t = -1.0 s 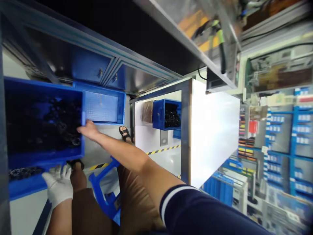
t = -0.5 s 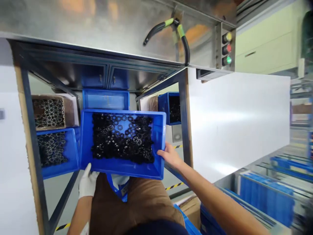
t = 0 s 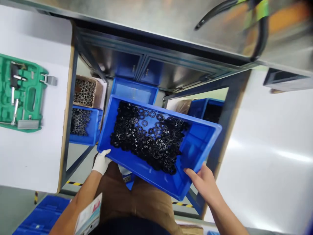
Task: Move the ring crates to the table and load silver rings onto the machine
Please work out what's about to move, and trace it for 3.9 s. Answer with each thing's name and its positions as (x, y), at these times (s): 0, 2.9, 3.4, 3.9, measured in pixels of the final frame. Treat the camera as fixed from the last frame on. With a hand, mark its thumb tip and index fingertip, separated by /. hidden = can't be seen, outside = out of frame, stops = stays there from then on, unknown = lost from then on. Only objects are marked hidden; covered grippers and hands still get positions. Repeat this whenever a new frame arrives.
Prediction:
shallow blue crate of black rings: (156, 145) hidden hidden (124, 131)
deep blue crate of black rings: (205, 111) (213, 117) (212, 116) (212, 114)
right hand: (187, 167)/(186, 164) (202, 142)/(199, 142) unknown

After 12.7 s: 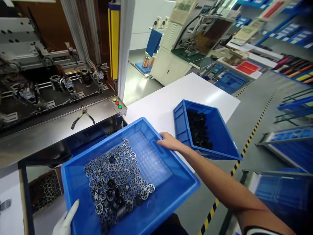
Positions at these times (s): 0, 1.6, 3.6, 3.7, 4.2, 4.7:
blue crate of silver rings: (128, 180) (161, 103) (156, 99) stops
left hand: (80, 201)/(80, 198) (144, 109)/(140, 111) (76, 166)/(72, 170) (67, 143)/(59, 144) (74, 120)/(68, 125) (89, 108)/(77, 110)
right hand: (158, 143)/(157, 142) (188, 98)/(187, 96) (160, 124)/(162, 126) (159, 113)/(161, 113) (144, 110)/(144, 110) (144, 108)/(144, 107)

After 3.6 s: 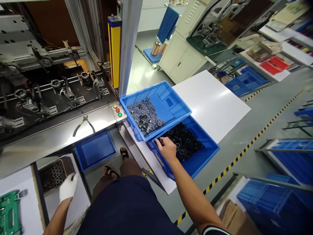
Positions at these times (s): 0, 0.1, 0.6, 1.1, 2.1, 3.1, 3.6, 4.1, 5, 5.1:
silver ring: hidden hidden (143, 114) (143, 112) (107, 107) stops
silver ring: hidden hidden hidden hidden (141, 118) (110, 118) (102, 110) stops
silver ring: hidden hidden hidden hidden hidden hidden (141, 122) (136, 112) (99, 110) (99, 109)
left hand: (78, 171)/(76, 172) (70, 154)/(62, 152) (75, 129)/(69, 132) (89, 122)/(78, 121) (108, 110)/(107, 107) (114, 116)/(112, 116) (103, 107)/(99, 108) (113, 112)/(109, 111) (97, 107)/(95, 109) (97, 107)/(94, 109)
right hand: (156, 139)/(158, 139) (157, 128)/(159, 126) (144, 116)/(144, 114) (144, 115)/(144, 113) (141, 120)/(141, 117) (128, 120)/(125, 112) (142, 125)/(140, 122) (133, 114)/(135, 112) (151, 122)/(149, 120) (151, 122)/(146, 120)

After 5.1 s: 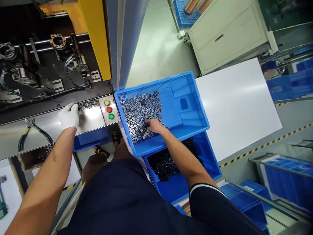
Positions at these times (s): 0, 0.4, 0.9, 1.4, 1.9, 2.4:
silver ring: hidden (144, 127) (130, 130) (71, 121) (72, 110) (71, 111)
silver ring: hidden hidden hidden hidden (150, 105) (132, 111)
left hand: (76, 105)/(75, 104) (72, 111)/(64, 107) (118, 142)/(115, 131) (73, 117)/(72, 116) (69, 109)/(68, 106) (62, 123)/(54, 118)
right hand: (149, 128)/(145, 124) (148, 130)/(142, 127) (131, 134)/(132, 130) (132, 130)/(132, 125) (148, 108)/(148, 104) (133, 114)/(131, 109)

